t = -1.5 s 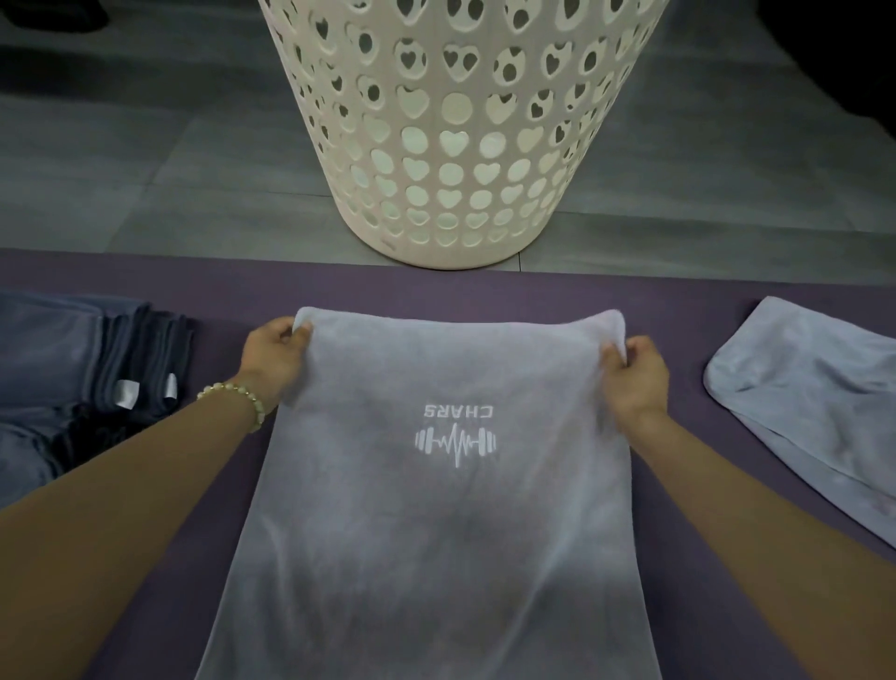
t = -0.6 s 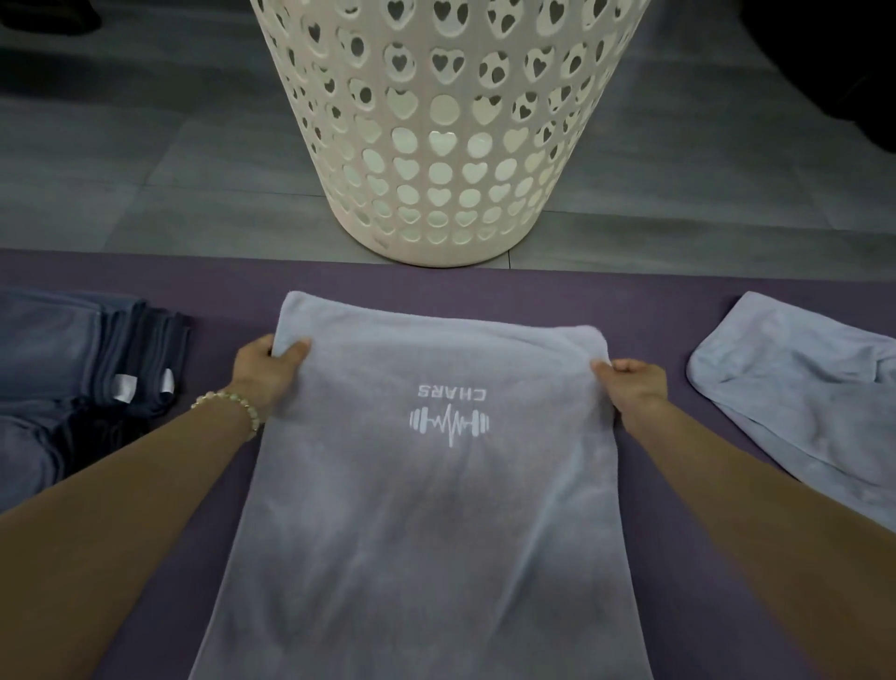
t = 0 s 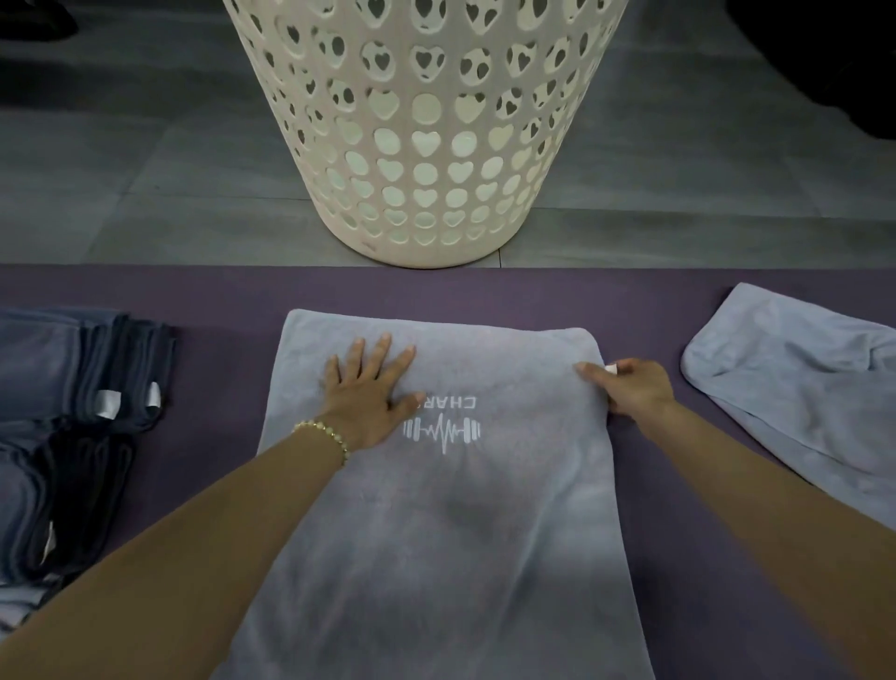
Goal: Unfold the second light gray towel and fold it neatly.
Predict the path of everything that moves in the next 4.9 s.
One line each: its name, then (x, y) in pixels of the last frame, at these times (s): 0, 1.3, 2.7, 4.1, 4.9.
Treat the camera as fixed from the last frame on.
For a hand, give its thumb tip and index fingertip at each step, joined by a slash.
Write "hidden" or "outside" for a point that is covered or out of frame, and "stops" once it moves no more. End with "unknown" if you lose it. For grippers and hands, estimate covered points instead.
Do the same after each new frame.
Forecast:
light gray towel with logo: (437, 484) (448, 541) (436, 579) (438, 578) (445, 479)
left hand: (418, 390)/(408, 341) (467, 455)/(459, 398) outside outside (321, 528)/(260, 495)
right hand: (572, 366)/(595, 378) (604, 521)/(601, 526) outside outside (568, 552)/(637, 513)

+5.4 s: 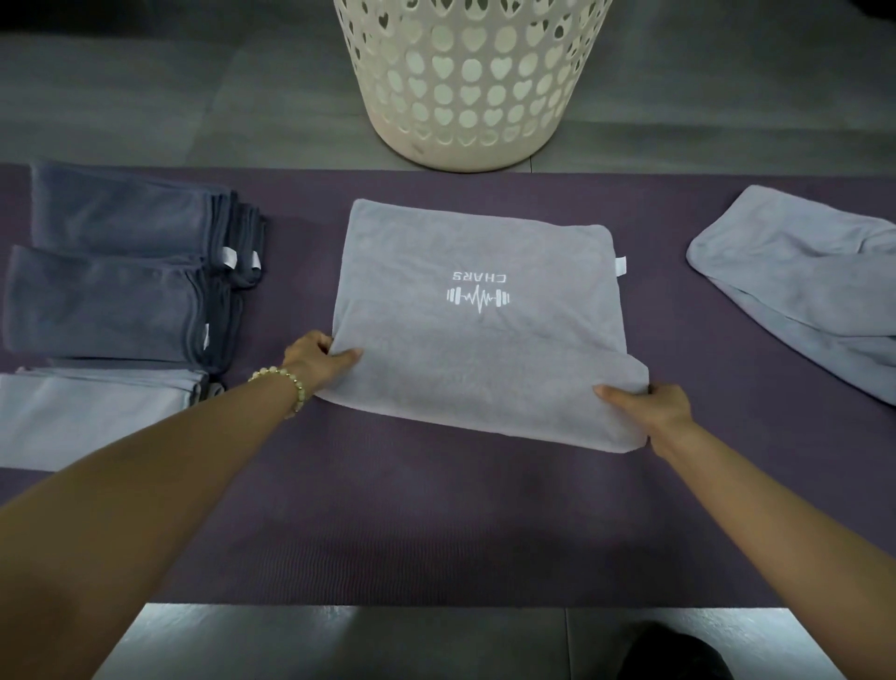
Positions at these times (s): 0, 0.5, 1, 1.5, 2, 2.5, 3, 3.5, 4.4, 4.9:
light gray towel with logo: (480, 327) (480, 337) (471, 371) (477, 355) (475, 330) stops
left hand: (360, 349)/(335, 354) (360, 367)/(356, 372) (385, 386)/(387, 341) (371, 332)/(365, 340) (354, 262)/(347, 277) (347, 263)/(340, 280) (328, 341)/(325, 366) (322, 339)/(315, 365) (389, 323)/(371, 284) (453, 281)/(446, 249)
right hand: (595, 385)/(623, 388) (598, 392)/(607, 394) (578, 408)/(584, 378) (600, 351)/(616, 359) (593, 261)/(603, 269) (577, 248)/(592, 254) (596, 341)/(606, 359) (611, 341)/(617, 368) (577, 330)/(593, 295) (463, 278)/(467, 246)

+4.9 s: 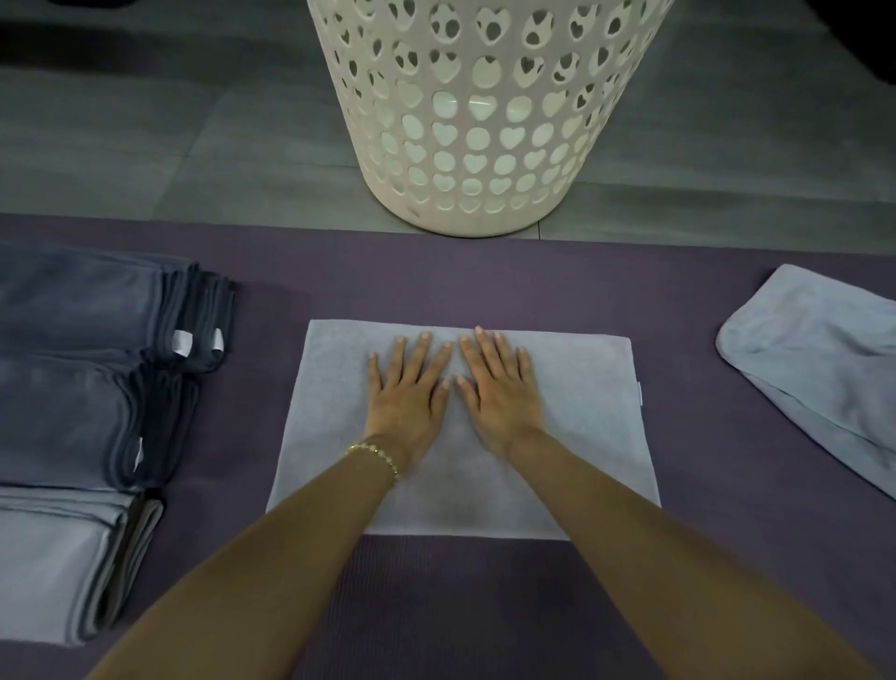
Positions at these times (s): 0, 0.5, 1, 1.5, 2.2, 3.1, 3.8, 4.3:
light gray towel with logo: (466, 432) (471, 432) (465, 433) (471, 428) (552, 419) (564, 436) (557, 432) (559, 441)
left hand: (449, 377)/(443, 334) (384, 362)/(367, 320) (322, 409)/(288, 375) (332, 403)/(333, 374) (486, 379)/(483, 338) (540, 405)/(525, 349) (543, 453)/(521, 406) (541, 373)/(533, 331)
right hand: (462, 376)/(466, 329) (554, 361)/(562, 324) (550, 370)/(563, 328) (345, 376)/(362, 352) (578, 335)/(586, 332) (628, 424)/(640, 449) (590, 422)/(597, 375) (560, 366)/(552, 325)

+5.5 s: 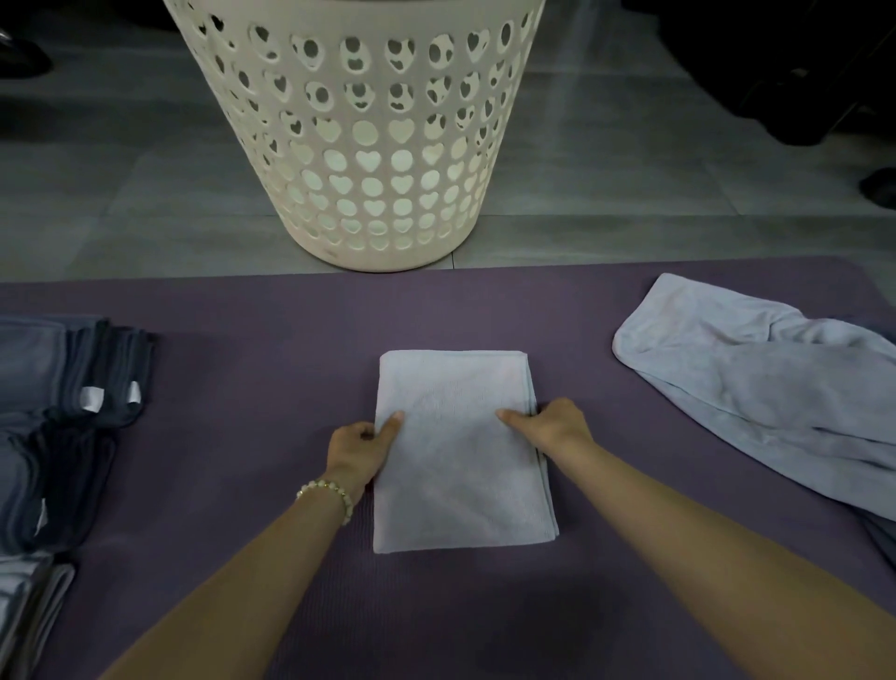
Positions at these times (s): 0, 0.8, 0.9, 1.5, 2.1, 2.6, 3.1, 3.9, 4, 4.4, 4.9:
light gray towel with logo: (459, 449) (459, 443) (459, 441) (448, 290) (456, 455) (459, 467) (458, 480) (443, 460) (423, 452) (182, 414) outside
left hand: (403, 411)/(388, 444) (395, 413)/(393, 437) (396, 415)/(395, 436) (376, 278)/(383, 299) (397, 423)/(397, 425) (381, 424)/(372, 401) (427, 443)/(420, 418) (404, 422)/(399, 452) (384, 417)/(386, 439) outside/(40, 397) outside
right hand: (496, 409)/(525, 421) (484, 419)/(498, 421) (487, 422)/(494, 426) (495, 293)/(496, 303) (496, 439)/(496, 427) (503, 434)/(528, 408) (474, 435)/(481, 412) (482, 442)/(502, 459) (463, 446)/(471, 457) (191, 428)/(196, 426) outside

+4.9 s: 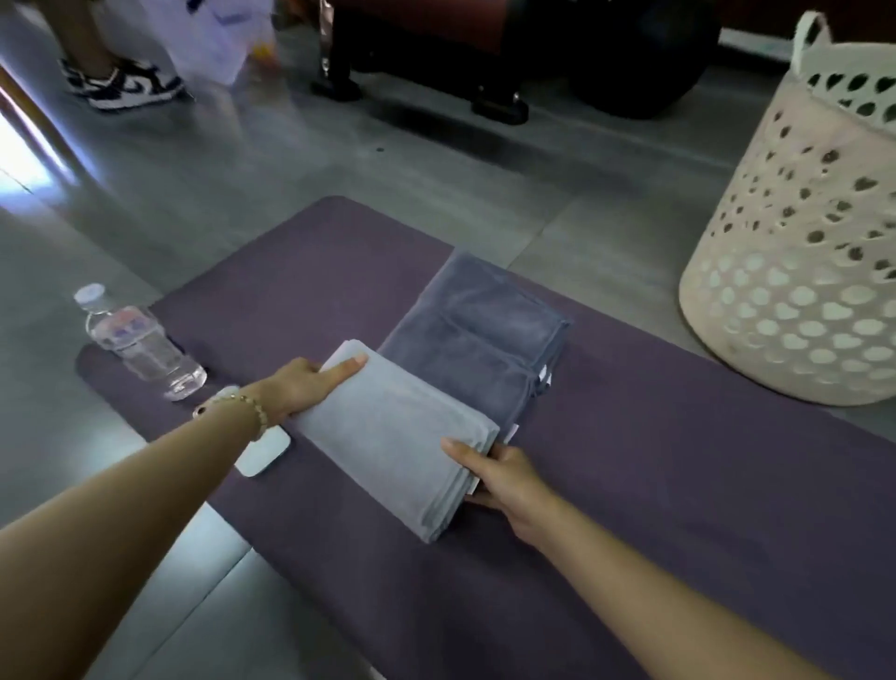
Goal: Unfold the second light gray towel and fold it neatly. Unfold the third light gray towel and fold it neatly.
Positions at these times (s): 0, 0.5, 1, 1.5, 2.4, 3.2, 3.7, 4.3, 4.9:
light gray towel with logo: (395, 428) (410, 441) (395, 414) stops
left hand: (364, 352)/(337, 387) (380, 375)/(357, 397) (597, 393)/(576, 360) outside outside outside/(863, 418) outside outside outside
right hand: (442, 445)/(445, 439) (447, 456)/(452, 458) (667, 491)/(689, 464) outside outside outside outside outside outside

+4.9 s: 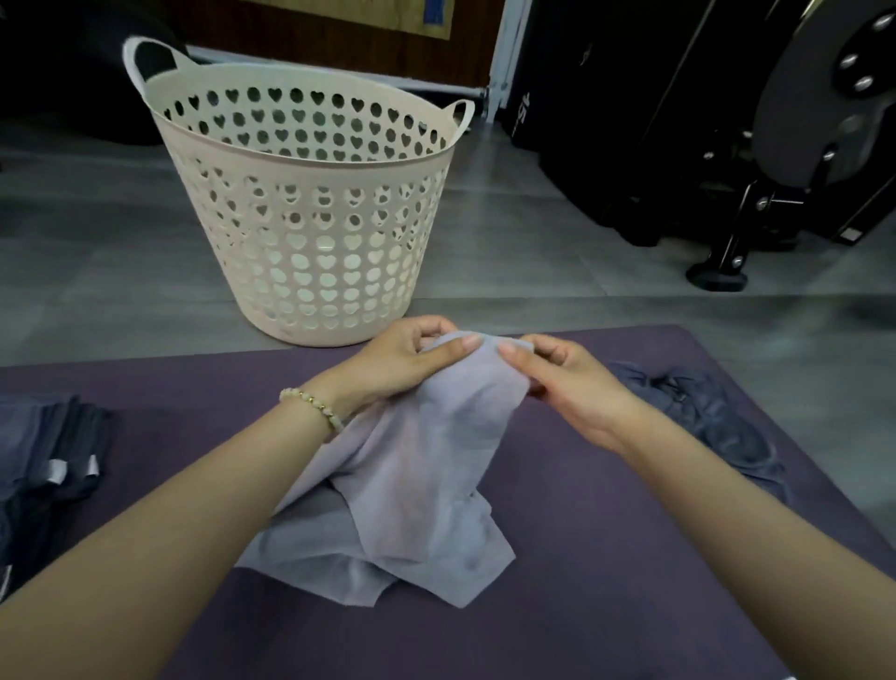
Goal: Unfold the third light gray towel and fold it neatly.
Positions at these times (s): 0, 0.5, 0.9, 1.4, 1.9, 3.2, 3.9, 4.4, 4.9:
light gray towel with pinkish stains: (406, 477) (415, 505) (449, 475) (427, 188) (447, 439) (517, 498) (557, 472) (491, 457) (478, 442)
left hand: (476, 341)/(466, 358) (448, 390)/(446, 398) (367, 430)/(356, 451) outside (425, 428)/(420, 455) (520, 385)/(500, 390) (599, 400)/(581, 384) (426, 396)/(404, 390) (231, 454)/(254, 486)
right hand: (497, 350)/(505, 364) (447, 402)/(455, 411) (552, 321)/(521, 357) (583, 11)/(527, 101) (518, 416)/(526, 460) (608, 481)/(617, 505) (684, 468)/(689, 483) (520, 421)/(521, 410) (265, 479)/(281, 479)

